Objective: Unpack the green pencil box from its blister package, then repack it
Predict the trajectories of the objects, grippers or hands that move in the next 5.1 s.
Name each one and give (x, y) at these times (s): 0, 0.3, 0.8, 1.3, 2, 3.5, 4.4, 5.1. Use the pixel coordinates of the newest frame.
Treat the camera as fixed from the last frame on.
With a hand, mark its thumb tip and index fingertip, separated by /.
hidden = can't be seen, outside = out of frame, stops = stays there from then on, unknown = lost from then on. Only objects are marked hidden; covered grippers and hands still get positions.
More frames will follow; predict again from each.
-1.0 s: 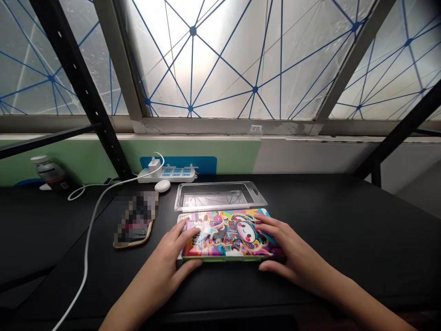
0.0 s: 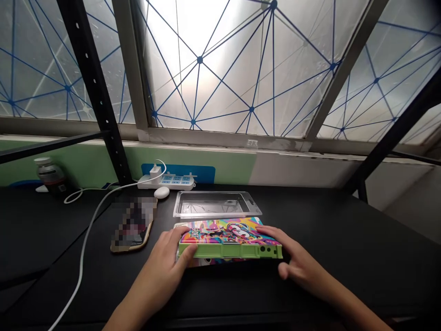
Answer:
green pencil box with cartoon lids: (229, 244) (230, 243) (224, 245) (217, 241) (225, 241) (223, 190) (219, 201) (212, 203)
colorful printed backing card: (226, 228) (226, 228) (226, 228) (226, 228) (226, 228) (226, 228) (222, 232) (236, 235)
left hand: (190, 242)/(189, 231) (195, 250)/(191, 245) (194, 252)/(186, 221) (194, 256)/(181, 215) (192, 255)/(184, 223) (207, 196)/(194, 175) (231, 209)/(230, 197) (211, 212)/(211, 199)
right hand: (273, 263)/(257, 230) (265, 239)/(261, 225) (240, 239)/(235, 228) (220, 225)/(218, 228) (271, 300)/(258, 229) (252, 201)/(248, 187) (229, 254)/(217, 238) (229, 249)/(227, 230)

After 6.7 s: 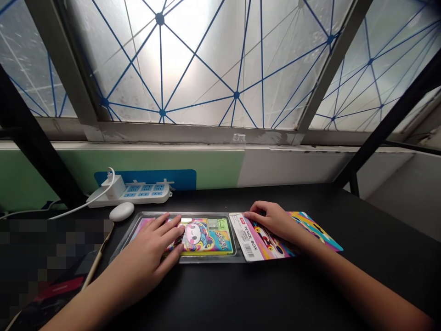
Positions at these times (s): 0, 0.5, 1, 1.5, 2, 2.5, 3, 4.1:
green pencil box with cartoon lids: (186, 236) (188, 235) (195, 248) (186, 251) hidden hidden hidden (204, 242)
clear plastic blister tray: (187, 239) (190, 238) (193, 252) (182, 258) hidden hidden hidden (203, 250)
colorful printed backing card: (284, 235) (291, 236) (280, 247) (269, 245) (208, 248) (215, 244) (214, 247) (202, 271)
left hand: (182, 247)/(188, 232) (182, 256)/(188, 228) (207, 273)/(205, 233) (147, 208)/(163, 205) (128, 207)/(155, 201) (153, 225)/(148, 202) (153, 216)/(152, 207) (183, 264)/(187, 230)
right hand: (245, 213)/(251, 219) (250, 210)/(256, 216) (236, 216)/(241, 224) (245, 231)/(242, 218) (164, 239)/(174, 227) (237, 224)/(235, 217) (231, 227)/(235, 218) (227, 271)/(216, 241)

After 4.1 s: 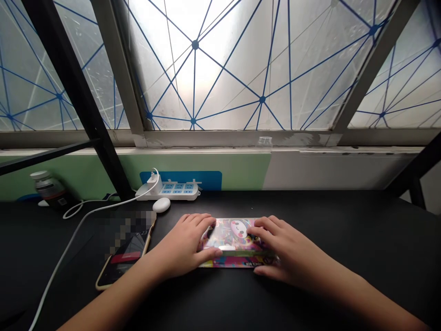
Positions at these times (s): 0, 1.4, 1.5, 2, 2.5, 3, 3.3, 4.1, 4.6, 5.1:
green pencil box with cartoon lids: (236, 237) (237, 243) (237, 245) hidden hidden hidden (225, 240) (229, 227) (229, 226) (224, 227)
clear plastic blister tray: (236, 243) (238, 249) (238, 250) (208, 234) (184, 222) (179, 223) (229, 242) (234, 228) (232, 227) (226, 228)
colorful printed backing card: (236, 261) (235, 230) (233, 229) (233, 236) (264, 238) (282, 242) (319, 248) (261, 305) (237, 276) (239, 278)
left hand: (219, 253)/(219, 225) (214, 255)/(217, 237) (215, 258)/(217, 239) (230, 271)/(222, 220) (232, 272)/(222, 220) (228, 264)/(221, 219) (226, 264)/(221, 222) (211, 229)/(215, 216) stops
right hand: (259, 266)/(247, 237) (258, 247)/(253, 237) (258, 249)/(250, 236) (242, 289)/(228, 237) (287, 267)/(267, 239) (249, 283)/(229, 236) (303, 257)/(282, 239) outside/(193, 307) (200, 316)/(188, 293) (239, 228)/(238, 221)

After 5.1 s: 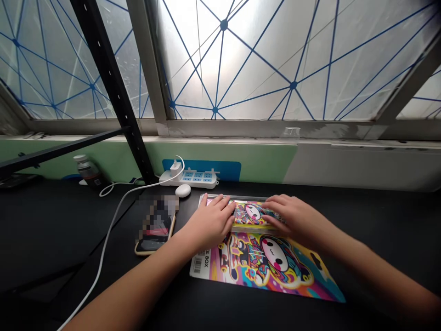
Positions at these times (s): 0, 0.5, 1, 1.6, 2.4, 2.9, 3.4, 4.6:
green pencil box with cartoon lids: (247, 215) (249, 215) (250, 215) (247, 210) (263, 269) (272, 273) (274, 279) (263, 270)
left hand: (234, 218)/(237, 206) (234, 218)/(235, 203) (232, 217)/(231, 196) (226, 208)/(226, 187) (227, 295)/(229, 259) (219, 289)/(209, 230) (224, 295)/(208, 234) (225, 283)/(209, 227)
right hand: (262, 218)/(260, 211) (263, 219)/(261, 206) (264, 217)/(265, 207) (274, 213)/(281, 216) (311, 295)/(299, 271) (329, 286)/(308, 255) (342, 264)/(314, 252) (260, 255)/(262, 249)

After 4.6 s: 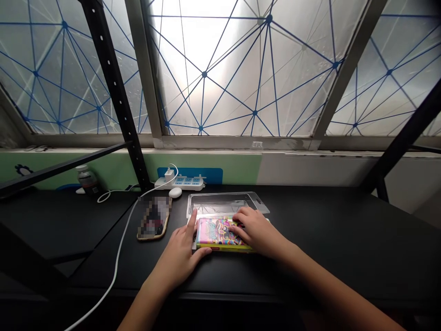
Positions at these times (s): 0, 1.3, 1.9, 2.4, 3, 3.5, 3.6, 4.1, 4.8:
green pencil box with cartoon lids: (231, 234) (234, 235) (234, 230) (226, 194) (220, 201) (211, 201) (211, 201) stops
clear plastic blister tray: (227, 204) (227, 204) (227, 204) (227, 204) (223, 203) (214, 200) (214, 200) (214, 200) (210, 199)
colorful printed backing card: (224, 220) (224, 220) (224, 220) (224, 220) (232, 235) (233, 242) (234, 243) (244, 252) (268, 214)
left hand: (206, 245)/(195, 209) (197, 237)/(196, 219) (204, 241)/(192, 209) (209, 200)/(202, 185) (236, 202)/(229, 192) (220, 208)/(218, 196) (221, 208)/(218, 197) (219, 207)/(218, 198) (222, 210)/(221, 200)
right hand: (230, 227)/(233, 225) (273, 246)/(265, 222) (273, 240)/(269, 220) (252, 198)/(250, 189) (237, 225)/(235, 223) (245, 252)/(232, 224) (246, 248)/(236, 225) (246, 226)/(253, 225) (249, 198)/(252, 203)

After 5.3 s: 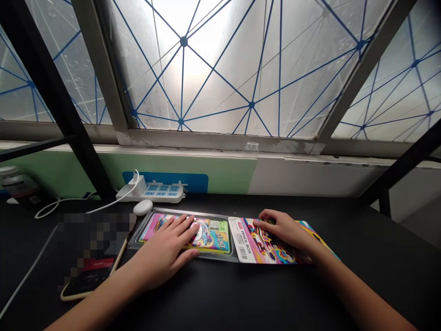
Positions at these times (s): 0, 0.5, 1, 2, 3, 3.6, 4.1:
green pencil box with cartoon lids: (189, 234) (186, 235) (195, 249) hidden (212, 243) (204, 242) (214, 236)
clear plastic blister tray: (192, 236) (185, 252) (177, 288) hidden (201, 252) (190, 257) (204, 256)
colorful printed backing card: (283, 242) (276, 247) (260, 256) (197, 258) (202, 270) (192, 275) (206, 271)
left hand: (196, 249)/(201, 224) (196, 253)/(200, 226) (203, 252)/(210, 230) (184, 224)/(186, 207) (183, 251)/(188, 239) (195, 257)/(195, 223) (193, 256)/(201, 218)
right hand: (255, 220)/(259, 224) (259, 220)/(265, 221) (240, 224)/(246, 228) (187, 242)/(191, 221) (243, 258)/(234, 255) (221, 266)/(216, 242) (227, 253)/(230, 222)

